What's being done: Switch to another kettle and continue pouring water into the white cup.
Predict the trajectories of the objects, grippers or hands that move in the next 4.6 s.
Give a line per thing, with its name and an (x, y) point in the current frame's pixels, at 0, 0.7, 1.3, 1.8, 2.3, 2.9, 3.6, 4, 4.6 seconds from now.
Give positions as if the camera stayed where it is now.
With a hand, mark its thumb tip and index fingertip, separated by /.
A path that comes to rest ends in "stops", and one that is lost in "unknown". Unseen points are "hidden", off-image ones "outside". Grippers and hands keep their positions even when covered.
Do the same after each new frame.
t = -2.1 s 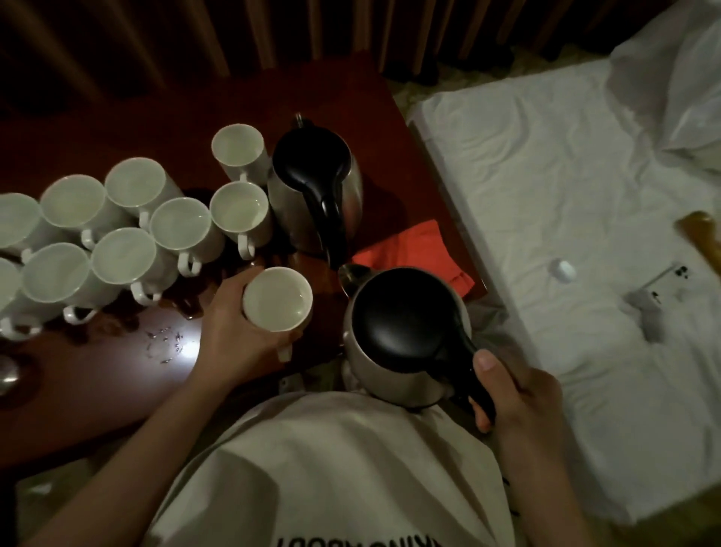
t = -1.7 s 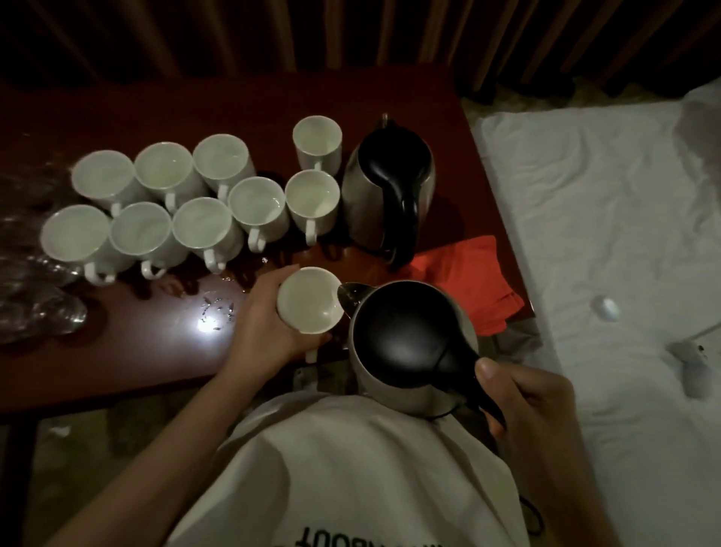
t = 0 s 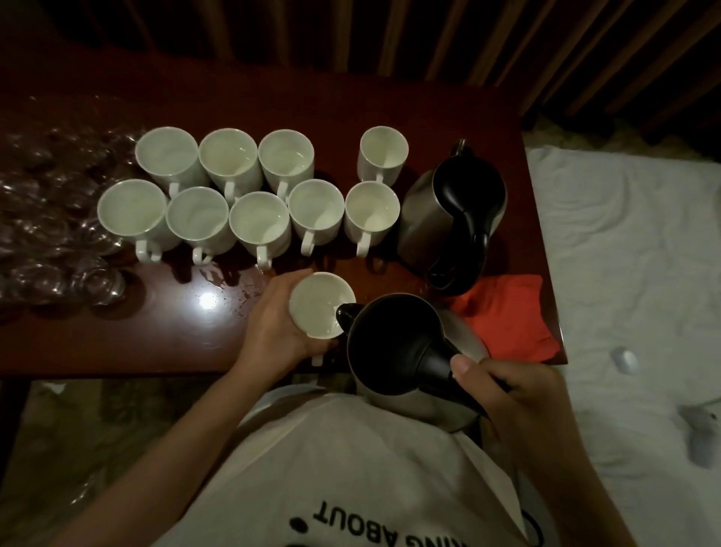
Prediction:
steel kettle with black lid: (408, 356) (405, 350) (405, 344) (408, 336) (415, 321) (421, 308) (422, 302) stops
white mug: (322, 308) (319, 306) (320, 304) (322, 299) (313, 279) (337, 148) (350, 135) (349, 149) (336, 149)
left hand: (337, 342)/(314, 275) (333, 342)/(311, 277) (335, 339)/(313, 274) (338, 334)/(314, 271) (332, 320)/(303, 251) (358, 188)/(312, 122) (358, 160)/(334, 103) (352, 179)/(331, 129) (398, 176)/(376, 130)
right hand: (456, 366)/(487, 411) (451, 358)/(475, 392) (448, 351)/(476, 389) (451, 340)/(479, 381) (470, 338)/(482, 382) (476, 315)/(489, 374) (474, 318)/(482, 363) stops

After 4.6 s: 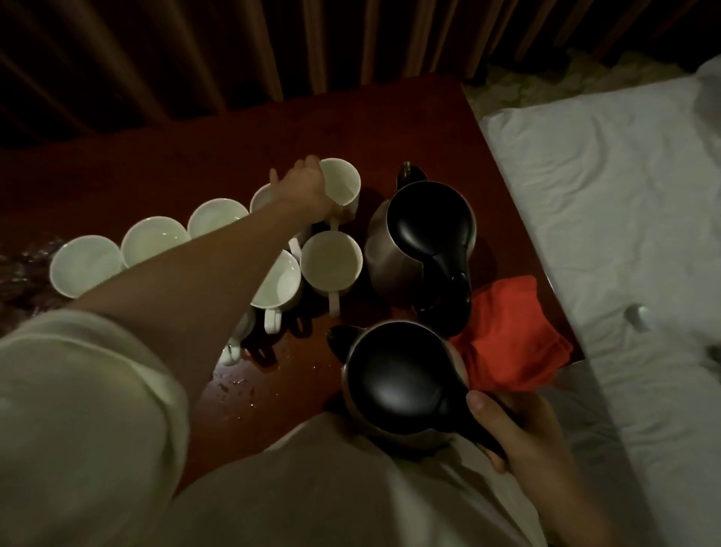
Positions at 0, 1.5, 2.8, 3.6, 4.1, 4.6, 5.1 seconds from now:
steel kettle with black lid: (404, 383) (381, 394) (339, 422) (328, 429) (331, 428) (331, 427) (355, 398)
white mug: (338, 186) (268, 384) (274, 380) (275, 380) (271, 383) (274, 381) (254, 389)
left hand: (352, 212)/(315, 166) (294, 420)/(256, 353) (295, 415)/(261, 351) (294, 416)/(262, 350) (293, 417)/(259, 351) (296, 416)/(262, 352) (280, 424)/(239, 357)
right hand: (468, 401)/(493, 443) (438, 406)/(479, 448) (357, 404)/(438, 448) (344, 418)/(422, 457) (354, 423)/(425, 452) (370, 418)/(439, 456) (410, 409)/(453, 431)

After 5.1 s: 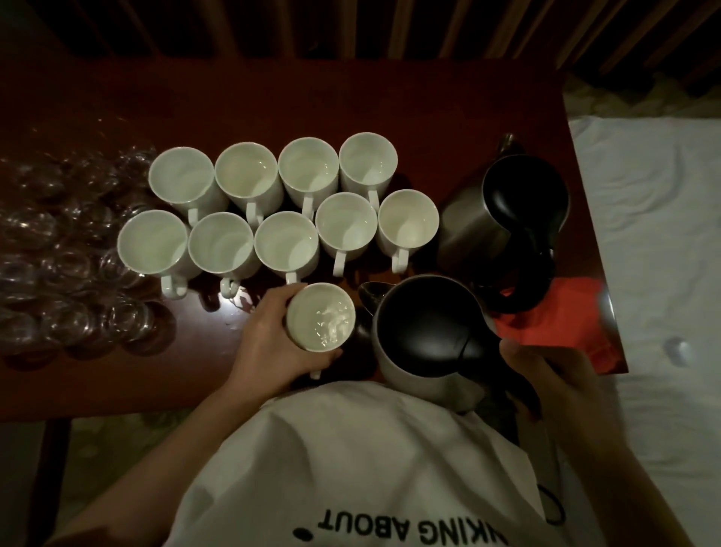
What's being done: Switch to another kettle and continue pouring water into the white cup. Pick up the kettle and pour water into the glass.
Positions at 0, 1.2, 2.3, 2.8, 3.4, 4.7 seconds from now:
steel kettle with black lid: (435, 338) (459, 327) (396, 344) (305, 377) (160, 389) (61, 382)
white mug: (321, 319) (442, 120) (426, 165) stops
clear drinking glass: (125, 319) (125, 319) (125, 319) (125, 319) (99, 323) (128, 325)
left hand: (342, 356)/(312, 288) (460, 142)/(434, 82) (378, 188)/(351, 139) (201, 322)/(173, 291) (120, 345)/(69, 292) (140, 359)/(115, 296)
right hand: (502, 352)/(523, 389) (523, 331)/(543, 381) (449, 344)/(485, 394) (356, 362)/(406, 402) (195, 376)/(258, 422) (74, 361)/(134, 425)

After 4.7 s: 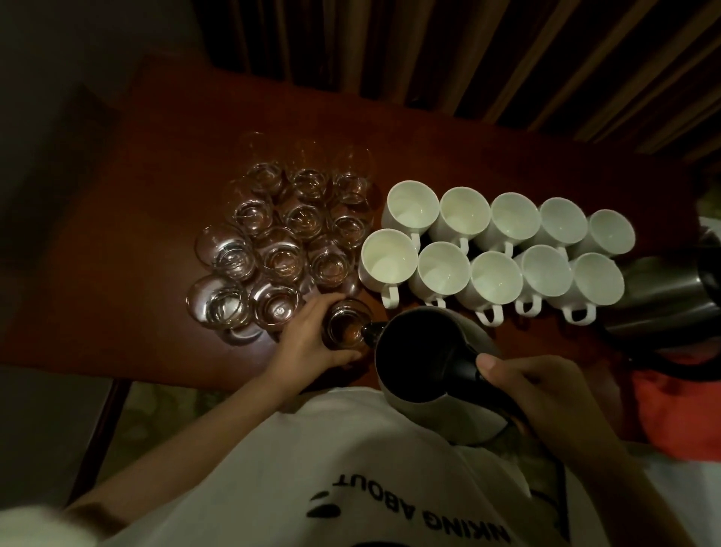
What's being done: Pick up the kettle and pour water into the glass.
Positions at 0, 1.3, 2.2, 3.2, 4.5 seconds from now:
steel kettle with black lid: (434, 369) (431, 363) (433, 354) (447, 354) (485, 379)
clear drinking glass: (347, 324) (345, 323) (334, 310) stops
clear drinking glass: (329, 264) (329, 264) (329, 264) (333, 249) (381, 333)
left hand: (360, 357)/(347, 296) (358, 357)/(345, 297) (335, 344)/(319, 284) (354, 272)/(325, 221) (395, 369)/(398, 305)
right hand: (464, 354)/(528, 418) (453, 350)/(519, 408) (493, 352)/(530, 419) (516, 359)/(533, 420) (543, 388)/(568, 442)

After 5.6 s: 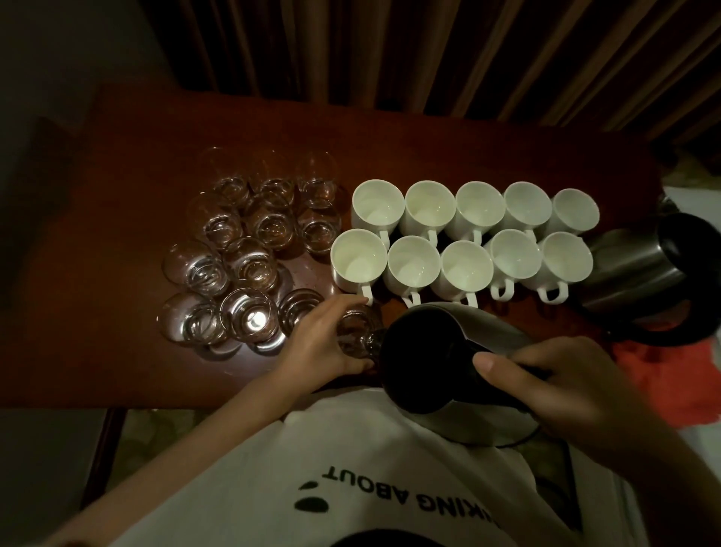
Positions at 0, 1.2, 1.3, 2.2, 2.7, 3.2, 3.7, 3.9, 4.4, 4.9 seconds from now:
steel kettle with black lid: (446, 370) (446, 352) (446, 351) (432, 344) (434, 341) (438, 341) (440, 336) (445, 336) (471, 345) (468, 352)
clear drinking glass: (357, 330) (343, 312) (333, 298) (303, 240) (313, 264) stops
clear drinking glass: (318, 231) (318, 231) (318, 231) (318, 231) (318, 231) (318, 222) (320, 207) (319, 190) (317, 263) (336, 298)
left hand: (372, 366)/(368, 301) (371, 349)/(347, 274) (363, 333)/(332, 256) (329, 266)/(292, 208) (327, 287)/(299, 236) (336, 233)/(301, 191) (341, 232)/(307, 183) (339, 214)/(303, 159) (350, 305)/(321, 224) (356, 341)/(342, 265)

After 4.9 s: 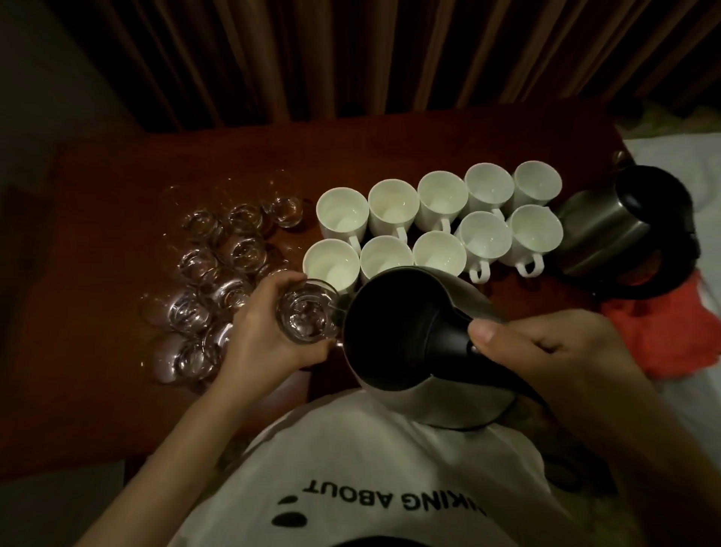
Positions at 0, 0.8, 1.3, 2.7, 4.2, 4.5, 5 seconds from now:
steel kettle with black lid: (420, 344) (410, 346) (403, 343) (403, 348) (396, 285) (397, 281) (399, 289)
clear drinking glass: (310, 311) (315, 315) (310, 317) (313, 319) (288, 238) stops
clear drinking glass: (285, 205) (285, 205) (285, 205) (285, 205) (285, 205) (286, 200) (272, 180)
left hand: (335, 350)/(308, 278) (346, 350)/(316, 281) (346, 353)/(316, 286) (348, 356)/(318, 286) (310, 237)/(270, 213) (303, 213)/(265, 170) (297, 194)/(251, 157)
right hand: (465, 339)/(533, 389) (425, 332)/(498, 387) (400, 319)/(464, 388) (407, 329)/(479, 385) (427, 263)/(476, 324) (434, 265)/(469, 322) (432, 275)/(476, 326)

